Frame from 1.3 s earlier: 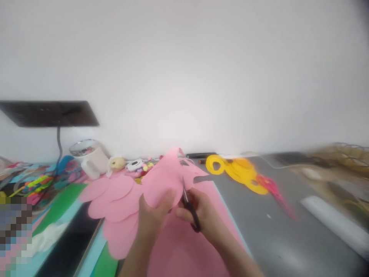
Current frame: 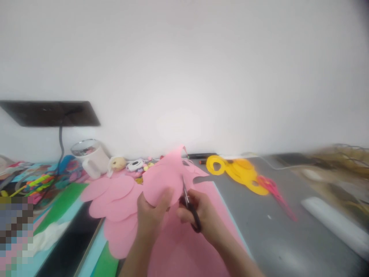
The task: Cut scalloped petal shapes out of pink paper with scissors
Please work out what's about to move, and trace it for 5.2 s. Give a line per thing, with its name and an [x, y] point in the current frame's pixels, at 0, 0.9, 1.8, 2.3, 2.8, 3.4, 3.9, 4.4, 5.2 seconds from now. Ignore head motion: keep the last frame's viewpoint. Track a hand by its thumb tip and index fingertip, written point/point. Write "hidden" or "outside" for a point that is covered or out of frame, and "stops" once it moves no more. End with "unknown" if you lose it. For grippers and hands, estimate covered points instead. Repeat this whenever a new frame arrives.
pink paper offcut: [187, 163] [187, 164] [192, 164] [192, 164] [193, 165] [193, 166] [193, 167] stops
left hand: [174, 189]/[166, 193] [166, 185]/[162, 198] [177, 192]/[170, 203] [177, 192]/[170, 204] [176, 192]/[170, 204] [174, 188]/[167, 205] [171, 188]/[165, 198] [178, 191]/[172, 203] [177, 191]/[172, 204]
right hand: [178, 214]/[182, 207] [179, 215]/[177, 206] [170, 215]/[181, 200] [172, 212]/[185, 205] [175, 212]/[187, 208] [176, 212]/[181, 206] [171, 215]/[176, 209] [170, 216]/[185, 206] [173, 214]/[183, 205]

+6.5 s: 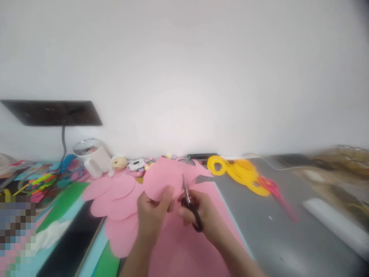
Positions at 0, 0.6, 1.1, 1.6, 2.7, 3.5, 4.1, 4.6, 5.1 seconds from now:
left hand: [172, 187]/[168, 209] [178, 190]/[174, 206] [178, 190]/[174, 204] [178, 189]/[172, 209] [173, 188]/[167, 210] [178, 190]/[174, 206] [177, 188]/[174, 198] [177, 189]/[175, 204] [176, 188]/[174, 203]
right hand: [176, 212]/[178, 204] [171, 211]/[184, 206] [171, 210]/[184, 204] [174, 212]/[182, 203] [174, 212]/[179, 204] [168, 211]/[185, 216] [170, 211]/[186, 215] [174, 211]/[181, 206] [176, 211]/[179, 201]

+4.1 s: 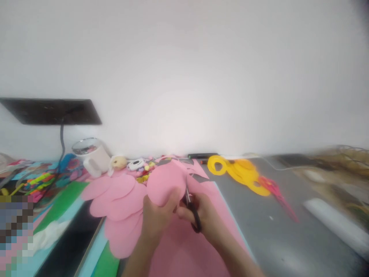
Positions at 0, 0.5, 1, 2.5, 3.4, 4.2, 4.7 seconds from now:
left hand: [177, 188]/[174, 198] [178, 189]/[176, 204] [177, 188]/[175, 204] [178, 189]/[175, 209] [179, 189]/[176, 211] [177, 189]/[173, 211] [176, 189]/[170, 212]
right hand: [170, 211]/[186, 215] [175, 211]/[181, 206] [177, 211]/[180, 201] [171, 209]/[180, 202] [175, 209]/[178, 201] [180, 210]/[181, 200] [179, 209]/[182, 202]

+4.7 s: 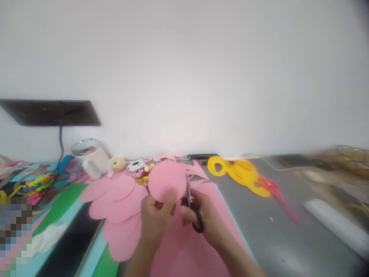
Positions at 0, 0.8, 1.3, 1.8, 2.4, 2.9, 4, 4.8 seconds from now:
left hand: [176, 190]/[170, 215] [178, 192]/[174, 200] [179, 191]/[172, 212] [177, 190]/[168, 213] [174, 189]/[166, 210] [178, 191]/[175, 202] [176, 190]/[169, 214] [177, 190]/[171, 211]

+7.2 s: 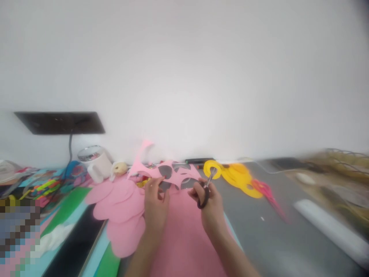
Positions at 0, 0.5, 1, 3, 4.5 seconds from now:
black-handled scissors: [206, 190] [195, 192] [216, 182] [198, 232] outside
pink paper offcut: [172, 175] [172, 180] [200, 187] [181, 235] hidden
left hand: [166, 189]/[164, 179] [163, 186]/[163, 173] [191, 205]/[169, 183] [171, 207]/[179, 206] [138, 265]/[143, 251]
right hand: [195, 182]/[199, 181] [184, 187]/[186, 181] [197, 180]/[199, 182] [185, 220]/[181, 228] outside

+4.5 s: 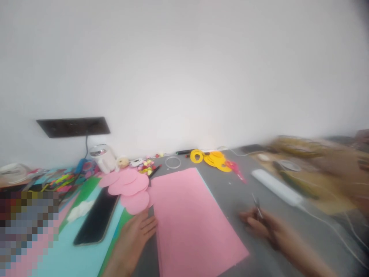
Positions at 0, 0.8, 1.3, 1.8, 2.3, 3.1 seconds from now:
black-handled scissors: [261, 216] [256, 211] [211, 184] [224, 194] [218, 199] [214, 196]
stack of pink paper sheets: [187, 213] [199, 198] [176, 182] stops
left hand: [146, 213]/[147, 210] [162, 211]/[159, 206] [163, 211]/[160, 194] [164, 216]/[162, 198] unknown
right hand: [254, 221]/[256, 218] [234, 207]/[243, 209] [201, 182]/[205, 180] [212, 190]/[215, 189] [210, 201]/[210, 198] [209, 200]/[208, 195]

